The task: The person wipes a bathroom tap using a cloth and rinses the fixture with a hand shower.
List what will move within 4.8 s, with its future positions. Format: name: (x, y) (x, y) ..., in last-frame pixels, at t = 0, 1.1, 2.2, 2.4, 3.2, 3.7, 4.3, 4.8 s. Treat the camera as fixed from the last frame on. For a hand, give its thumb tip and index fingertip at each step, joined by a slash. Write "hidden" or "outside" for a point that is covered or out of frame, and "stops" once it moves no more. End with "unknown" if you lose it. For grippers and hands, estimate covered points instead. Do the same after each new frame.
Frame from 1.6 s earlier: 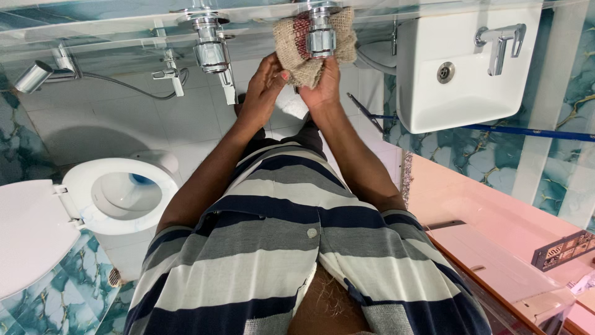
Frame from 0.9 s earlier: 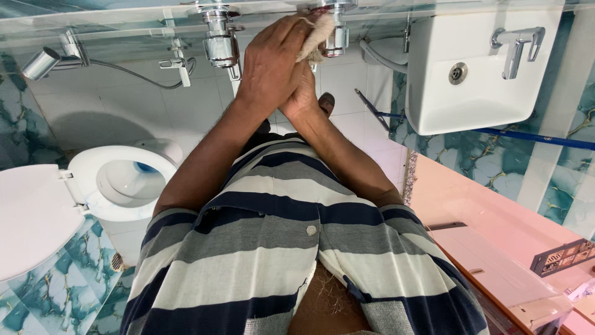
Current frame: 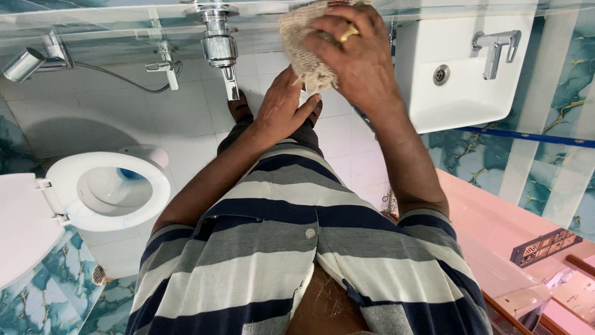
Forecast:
beige woven cloth with red stripe: (311, 45) (344, 67) (345, 74) (349, 65) (321, 56) (330, 63) (351, 43) (330, 37)
left hand: (318, 97)/(310, 74) (317, 97)/(310, 48) (318, 97)/(311, 42) (318, 100)/(315, 49) (315, 53)/(319, 35) (321, 62)/(323, 37) (312, 76)/(316, 53) (300, 73)/(307, 61)
right hand: (322, 45)/(310, 40) (333, 77)/(348, 58) (341, 76)/(349, 58) (349, 64)/(345, 50) (333, 64)/(322, 54) (333, 68)/(324, 56) (331, 72)/(335, 52) (342, 62)/(331, 37)

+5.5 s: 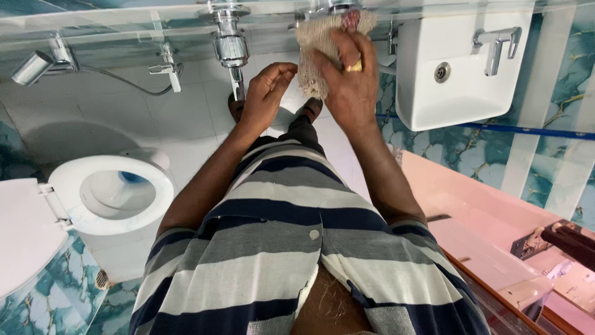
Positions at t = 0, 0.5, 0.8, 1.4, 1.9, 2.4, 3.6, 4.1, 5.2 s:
beige woven cloth with red stripe: (325, 45) (318, 43) (326, 52) (335, 60) (328, 54) (326, 62) (324, 66) (344, 61) (263, 62)
left hand: (290, 74)/(298, 68) (292, 74)/(298, 67) (292, 74)/(299, 64) (310, 86)/(311, 56) (309, 82)/(311, 46) (308, 89)/(308, 53) (282, 83)/(289, 73) (303, 69)/(305, 41) (248, 70)/(242, 40)
right hand: (329, 64)/(316, 50) (322, 58)/(311, 42) (316, 61)/(330, 36) (321, 74)/(338, 51) (311, 70)/(329, 52) (326, 76)/(350, 50) (314, 90)/(314, 83) (340, 59)/(349, 37) (273, 65)/(269, 42)

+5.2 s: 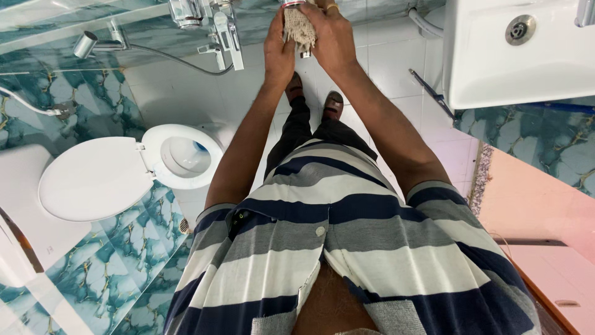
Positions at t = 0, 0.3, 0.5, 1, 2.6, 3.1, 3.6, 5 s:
beige woven cloth with red stripe: (299, 28) (292, 31) (291, 31) (290, 34) (295, 50) (310, 39) (325, 28) (314, 8)
left hand: (291, 40)/(283, 7) (282, 41)/(276, 9) (280, 47)/(273, 13) (280, 59)/(276, 38) (393, 268)/(440, 287) (366, 243)/(392, 253) (292, 108)/(295, 93) (272, 147)/(271, 140)
right hand: (311, 30)/(303, 3) (294, 37)/(293, 10) (296, 41)/(290, 17) (294, 46)/(281, 36) (303, 42)/(302, 42) unknown

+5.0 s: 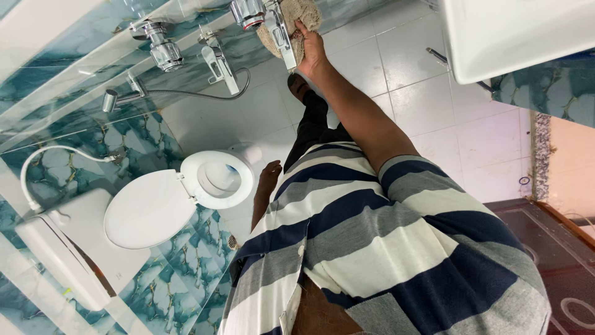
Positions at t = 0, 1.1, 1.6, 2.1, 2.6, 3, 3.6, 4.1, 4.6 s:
beige woven cloth with red stripe: (292, 26) (248, 43) (250, 53) (264, 98) (264, 69) (273, 59) (278, 60) (280, 82) (281, 80)
left hand: (282, 163)/(281, 156) (258, 43)/(248, 34) (253, 56)/(241, 44) (233, 96)/(236, 86) (237, 62)/(216, 55) (251, 78)/(234, 54) (251, 59)/(249, 48) (252, 98)/(245, 78) (271, 87)/(260, 69)
right hand: (298, 22)/(288, 19) (357, 65)/(352, 67) (366, 74)/(362, 77) (294, 80)/(282, 50) (277, 44)/(267, 23) (302, 23)/(294, 14) (296, 35)/(290, 24) (307, 60)/(301, 42) (289, 74)/(281, 61)

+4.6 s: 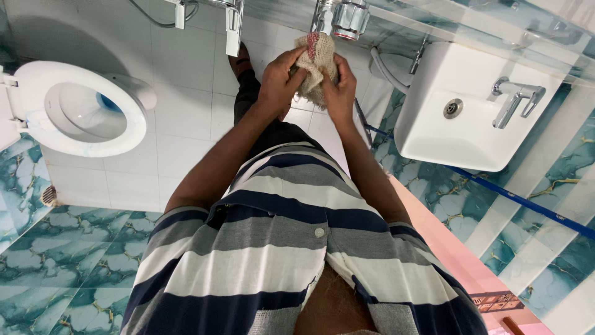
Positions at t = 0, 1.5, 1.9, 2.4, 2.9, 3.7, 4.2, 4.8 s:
beige woven cloth with red stripe: (315, 65) (312, 66) (300, 85) (309, 70) (308, 68) (302, 83) (303, 76) (305, 91)
left hand: (305, 65)/(306, 41) (303, 57)/(300, 38) (288, 66)/(288, 59) (293, 55)/(295, 46) (296, 51)/(297, 36) (290, 78)/(291, 62) (298, 70)/(294, 59) (293, 83)/(288, 71)
right hand: (322, 66)/(325, 50) (321, 55)/(323, 46) (315, 72)/(318, 63) (323, 60)/(326, 47) (318, 59)/(322, 44) (310, 80)/(315, 64) (308, 69)/(317, 63) (317, 89)/(327, 81)

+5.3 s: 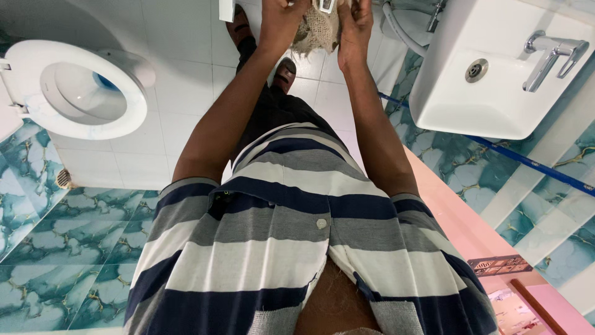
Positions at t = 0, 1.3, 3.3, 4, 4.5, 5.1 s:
beige woven cloth with red stripe: (315, 28) hidden (315, 26) (314, 68) (320, 28) (313, 60)
right hand: (341, 1)/outside outside (334, 7)/(332, 4) (334, 49)/(334, 43) (332, 16)/(337, 2) (337, 33)/(328, 36)

